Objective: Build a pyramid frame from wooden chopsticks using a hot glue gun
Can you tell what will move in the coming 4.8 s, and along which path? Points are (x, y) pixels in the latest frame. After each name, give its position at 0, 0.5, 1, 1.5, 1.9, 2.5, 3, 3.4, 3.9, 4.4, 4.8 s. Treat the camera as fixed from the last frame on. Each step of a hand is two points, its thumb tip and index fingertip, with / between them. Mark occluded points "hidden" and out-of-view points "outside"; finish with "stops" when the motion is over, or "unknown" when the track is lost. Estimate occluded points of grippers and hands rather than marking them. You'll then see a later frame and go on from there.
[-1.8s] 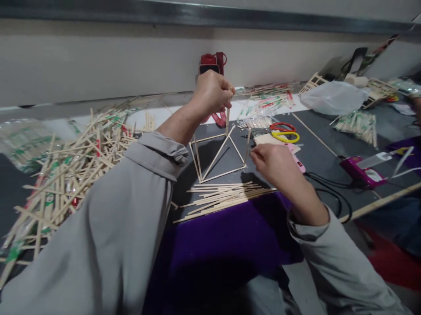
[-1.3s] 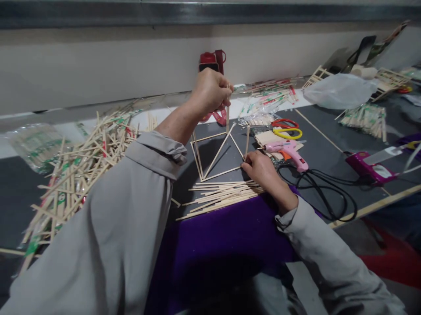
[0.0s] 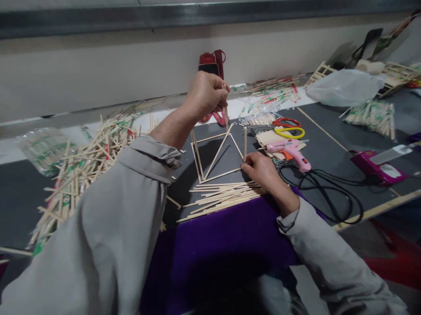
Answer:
pink hot glue gun: (292, 151) (290, 148) (299, 146) stops
right hand: (244, 165)/(243, 163) (294, 159)/(297, 154) (305, 156)/(302, 152) (307, 156)/(307, 151) (290, 159)/(290, 152) (238, 144)/(233, 142) (229, 135)/(227, 135) (228, 134)/(228, 135) stops

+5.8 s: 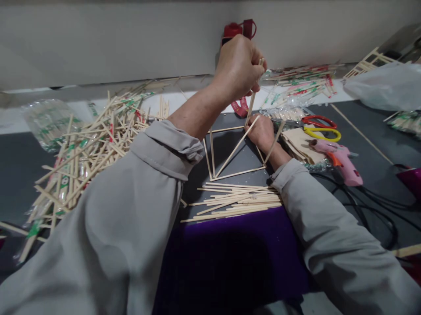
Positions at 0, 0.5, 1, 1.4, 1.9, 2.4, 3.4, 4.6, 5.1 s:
left hand: (260, 77)/(266, 81) (256, 77)/(263, 78) (254, 84)/(264, 68) (252, 86)/(261, 68) (253, 81)/(258, 75) (252, 80)/(256, 71) (253, 79)/(261, 68) (257, 77)/(258, 69) (255, 75)/(263, 69)

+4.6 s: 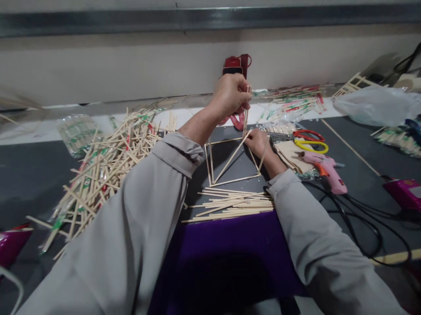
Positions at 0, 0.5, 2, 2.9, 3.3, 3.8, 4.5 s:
left hand: (250, 100)/(250, 94) (249, 98)/(255, 94) (249, 102)/(257, 100) (250, 102)/(257, 101) (249, 101)/(256, 101) (248, 101)/(256, 99) (248, 101)/(253, 96)
right hand: (245, 139)/(242, 138) (248, 139)/(245, 139) (244, 138)/(244, 138) (245, 138)/(246, 138) (245, 138)/(246, 137) (250, 139)/(244, 141) (341, 150)/(332, 152)

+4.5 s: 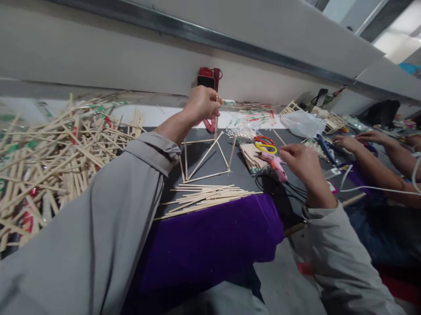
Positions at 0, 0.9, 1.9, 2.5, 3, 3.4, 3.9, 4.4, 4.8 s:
pink hot glue gun: (275, 164) (305, 142) hidden (231, 135) stops
right hand: (282, 151)/(278, 153) (288, 156)/(293, 153) unknown

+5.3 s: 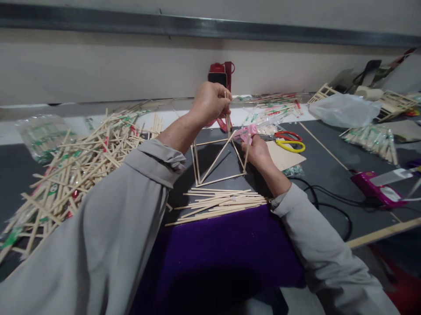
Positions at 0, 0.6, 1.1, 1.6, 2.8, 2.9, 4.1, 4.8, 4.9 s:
pink hot glue gun: (246, 133) (247, 134) (247, 134) (248, 133) (242, 137) (242, 137) (285, 130) (301, 154) (301, 154)
right hand: (244, 144)/(246, 142) (246, 145)/(247, 144) (245, 144)/(247, 143) (246, 143)/(247, 144) (240, 142)/(243, 139) (241, 143)/(244, 140) (280, 134)/(279, 139) (297, 157)/(301, 158) (298, 157)/(302, 157)

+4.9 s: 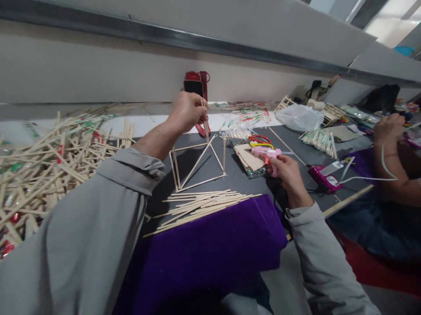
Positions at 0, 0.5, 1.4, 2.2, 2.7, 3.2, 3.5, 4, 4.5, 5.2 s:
right hand: (267, 158)/(271, 158) (269, 163)/(276, 162) (219, 150)/(215, 151) (211, 146)/(209, 146) stops

